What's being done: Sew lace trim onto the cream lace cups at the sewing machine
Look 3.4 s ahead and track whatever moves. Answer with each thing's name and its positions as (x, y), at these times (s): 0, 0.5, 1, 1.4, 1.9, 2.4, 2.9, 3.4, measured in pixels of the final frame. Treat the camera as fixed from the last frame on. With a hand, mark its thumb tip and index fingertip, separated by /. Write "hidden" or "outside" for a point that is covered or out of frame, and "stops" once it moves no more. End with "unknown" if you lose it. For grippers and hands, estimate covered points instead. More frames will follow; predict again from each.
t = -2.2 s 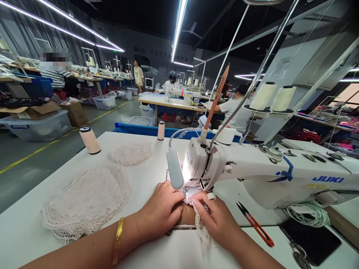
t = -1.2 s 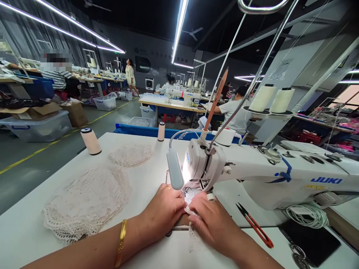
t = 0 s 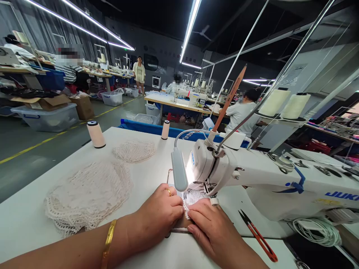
cream lace cup: (190, 201) (189, 199) (184, 197) (184, 196) (178, 199) (182, 206) (183, 206) (178, 199)
left hand: (177, 213)/(178, 219) (180, 202)/(178, 212) (177, 195)/(182, 190) (178, 205)/(171, 206) (179, 202)/(175, 211) (179, 207)/(177, 216) (179, 209)/(177, 217) (181, 212)/(178, 224)
right hand: (191, 223)/(189, 225) (192, 215)/(186, 214) (193, 213)/(185, 205) (199, 212)/(190, 201) (195, 212)/(183, 204) (198, 210)/(188, 212) (197, 208)/(189, 211) (199, 212)/(188, 212)

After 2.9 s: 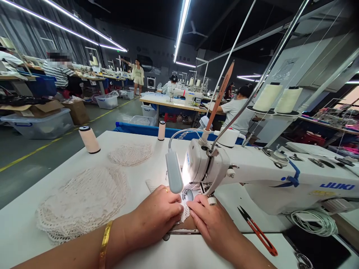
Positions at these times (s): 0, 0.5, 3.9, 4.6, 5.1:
cream lace cup: (182, 207) (177, 201) hidden hidden hidden
cream lace cup: hidden hidden (80, 221) (86, 222) (170, 257)
left hand: (178, 211)/(176, 220) (180, 214)/(178, 226) (102, 195)/(97, 191) (93, 218)/(93, 220) (175, 233)/(172, 211)

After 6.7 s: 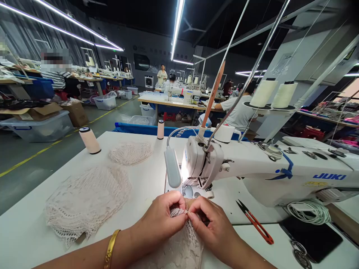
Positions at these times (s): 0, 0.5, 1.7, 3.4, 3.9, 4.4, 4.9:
cream lace cup: (181, 242) (180, 241) (182, 235) (185, 210) (183, 197) (182, 201) (186, 204)
left hand: (188, 215)/(181, 213) (189, 213)/(188, 213) (181, 200)/(179, 213) (171, 222)/(171, 225) (179, 202)/(181, 205) unknown
right hand: (190, 212)/(193, 220) (190, 211)/(193, 219) (191, 203)/(185, 207) (191, 228)/(192, 226) (195, 194)/(192, 200) (194, 198)/(191, 206) (190, 217)/(194, 227)

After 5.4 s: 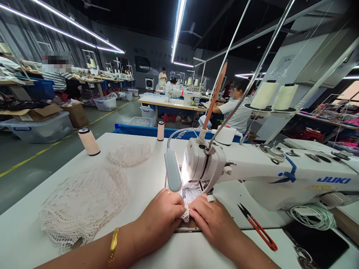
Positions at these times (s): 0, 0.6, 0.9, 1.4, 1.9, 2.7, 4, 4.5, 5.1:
cream lace cup: (188, 203) (188, 199) (187, 206) (188, 200) (187, 199) (182, 197) (187, 221) (187, 212) (186, 204)
left hand: (178, 210)/(181, 220) (187, 204)/(180, 219) (177, 217)/(181, 231) (177, 208)/(180, 217) (177, 213)/(184, 217) (177, 201)/(178, 203) (181, 212)/(180, 221) (176, 221)/(180, 230) (178, 221)/(178, 231)
right hand: (195, 208)/(194, 217) (196, 207)/(187, 210) (199, 223)/(187, 227) (201, 214)/(186, 214) (201, 214)/(186, 212) (198, 207)/(185, 197) (200, 218)/(186, 220) (200, 216)/(186, 214) (199, 221)/(187, 224)

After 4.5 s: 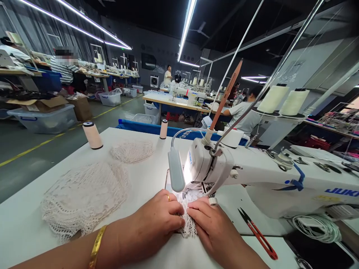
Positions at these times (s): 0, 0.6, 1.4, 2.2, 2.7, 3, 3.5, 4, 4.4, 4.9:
cream lace cup: (187, 213) (186, 204) (183, 197) (157, 221) (155, 234) (157, 246) (164, 244) (169, 244) stops
left hand: (175, 220)/(179, 230) (177, 221)/(177, 232) (178, 198)/(177, 206) (168, 192)/(165, 200) (165, 202)/(164, 207) (169, 218)/(167, 217) (179, 217)/(177, 221) (184, 219)/(177, 223) (186, 220)/(188, 222) (184, 212)/(178, 220)
right hand: (200, 218)/(185, 215) (199, 222)/(186, 225) (200, 210)/(185, 195) (183, 224)/(169, 212) (174, 247)/(168, 256) (186, 231)/(185, 241) (189, 219)/(187, 219) (187, 214)/(187, 219) (188, 214)/(189, 221) (190, 210)/(190, 219)

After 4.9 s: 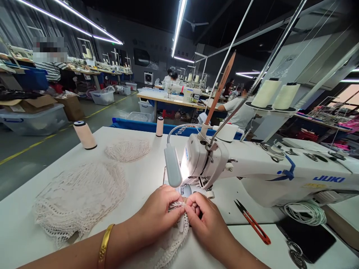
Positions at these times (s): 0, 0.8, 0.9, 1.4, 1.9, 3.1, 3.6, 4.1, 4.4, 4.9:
cream lace cup: (170, 238) (171, 233) (174, 232) (175, 228) (175, 216) (180, 194) (177, 197) (177, 200) (178, 198) (178, 197)
left hand: (182, 207)/(176, 215) (176, 201)/(179, 199) (175, 199)/(180, 204) (176, 203)/(177, 215) (176, 202)/(178, 208) unknown
right hand: (188, 205)/(188, 214) (190, 201)/(186, 204) (190, 200)/(186, 204) (192, 204)/(184, 210) (195, 203)/(183, 200) (188, 195)/(186, 203) (187, 197)/(186, 206) (191, 211)/(182, 214) (192, 205)/(184, 207) (196, 207)/(184, 207)

